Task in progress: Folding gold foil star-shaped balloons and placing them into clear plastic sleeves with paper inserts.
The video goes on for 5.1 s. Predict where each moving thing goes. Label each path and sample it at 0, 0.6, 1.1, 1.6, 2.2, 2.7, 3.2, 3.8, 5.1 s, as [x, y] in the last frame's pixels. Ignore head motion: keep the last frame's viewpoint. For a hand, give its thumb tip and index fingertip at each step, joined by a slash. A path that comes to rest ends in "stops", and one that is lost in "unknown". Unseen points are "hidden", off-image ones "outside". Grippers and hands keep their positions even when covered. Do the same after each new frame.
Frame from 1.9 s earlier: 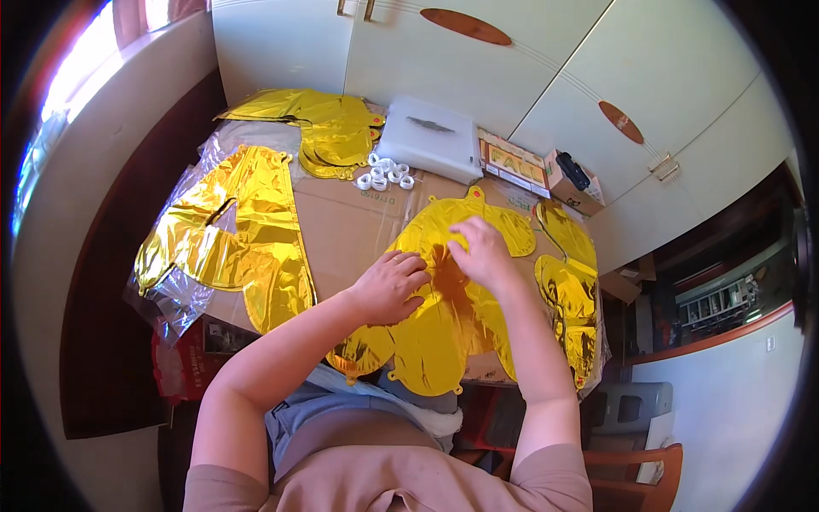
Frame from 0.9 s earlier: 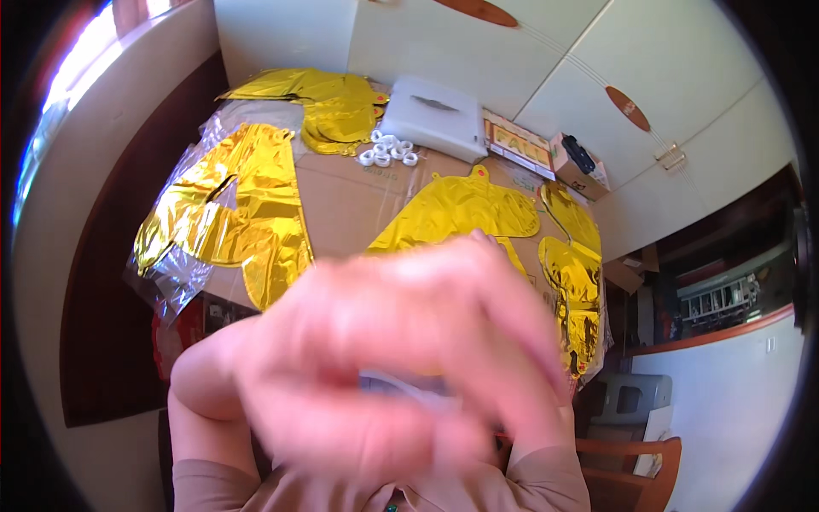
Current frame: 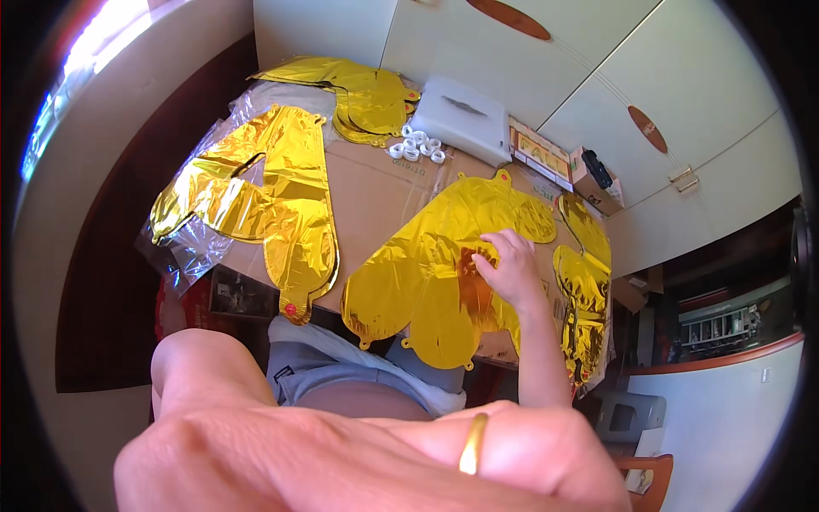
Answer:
gold foil letter balloon: [585, 274] [585, 274] [585, 274] [585, 274] [589, 282] [595, 281] [596, 281] [593, 280] [613, 249]
left hand: outside outside [492, 469]/[517, 442] [458, 282]/[458, 276] [583, 357]/[583, 342] [588, 341]/[581, 335] [594, 339]/[587, 334] [585, 340]/[583, 333] [609, 229]/[606, 226]
right hand: [478, 258]/[486, 241] [492, 286]/[500, 272] [527, 300]/[532, 294] [597, 307]/[600, 309] [593, 346]/[590, 347] [594, 365]/[600, 360] [603, 355]/[607, 352] [606, 347]/[603, 351] [592, 292]/[598, 290]

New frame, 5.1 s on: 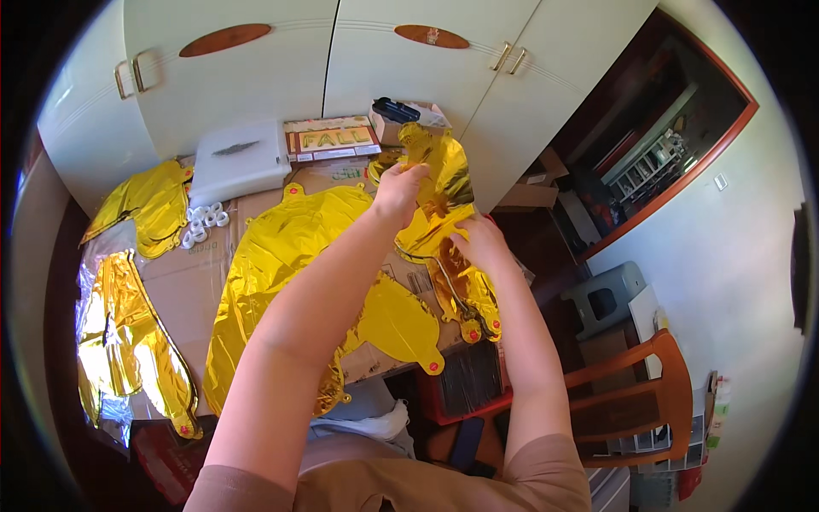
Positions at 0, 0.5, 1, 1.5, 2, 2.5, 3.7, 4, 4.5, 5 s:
gold foil letter balloon: [439, 183] [392, 79] [308, 53] hidden [306, 334] [311, 318] [312, 308] stops
left hand: [425, 165]/[422, 163] [356, 36]/[356, 36] outside [47, 172]/[68, 111] [240, 451]/[241, 445] [314, 441]/[333, 442] [328, 430]/[337, 445] stops
right hand: [454, 236]/[462, 228] [437, 234]/[443, 218] [437, 222]/[447, 202] [377, 221]/[346, 223] [405, 193]/[403, 193] [311, 197]/[313, 191] [275, 214]/[274, 206] stops

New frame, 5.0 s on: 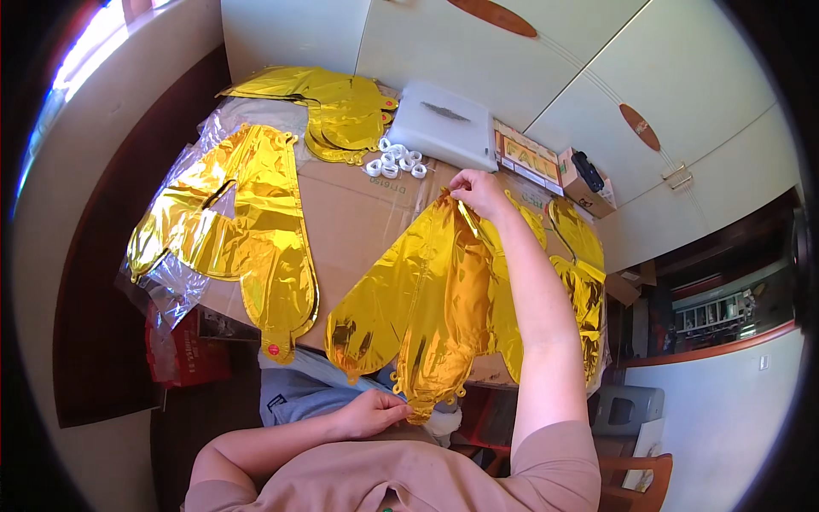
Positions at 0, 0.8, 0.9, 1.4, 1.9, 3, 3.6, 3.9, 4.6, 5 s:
left hand: [412, 408]/[408, 423] [389, 417]/[391, 416] [386, 418]/[388, 417] [406, 350]/[406, 341] [433, 284]/[436, 273] [370, 372]/[378, 358] unknown
right hand: [452, 194]/[454, 186] [454, 190]/[456, 184] [459, 186]/[462, 180] [485, 270]/[490, 265] [472, 276]/[475, 276] [474, 217]/[477, 212] [451, 203]/[467, 192] [456, 212]/[468, 199] [456, 216]/[465, 201] [454, 212]/[461, 194]

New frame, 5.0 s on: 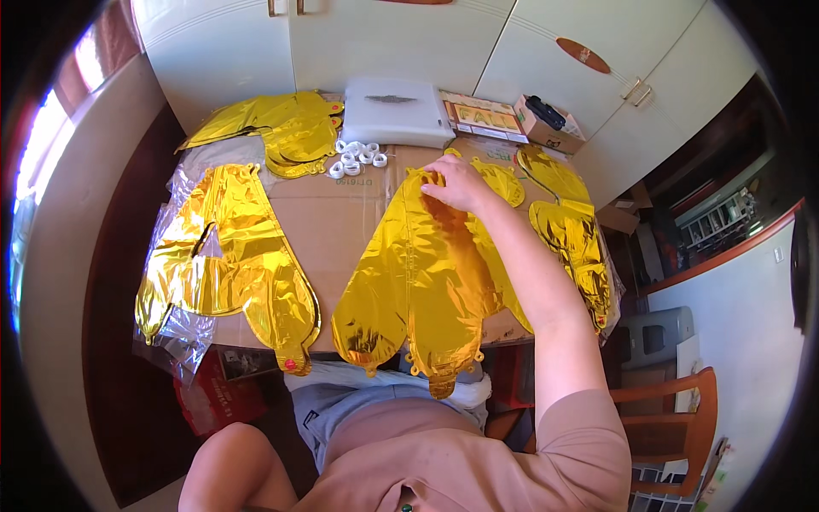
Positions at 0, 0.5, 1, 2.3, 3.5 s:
right hand: [424, 188]/[427, 170] [415, 193]/[414, 175] [416, 193]/[414, 175] [460, 416]/[462, 416] [450, 389]/[472, 357]

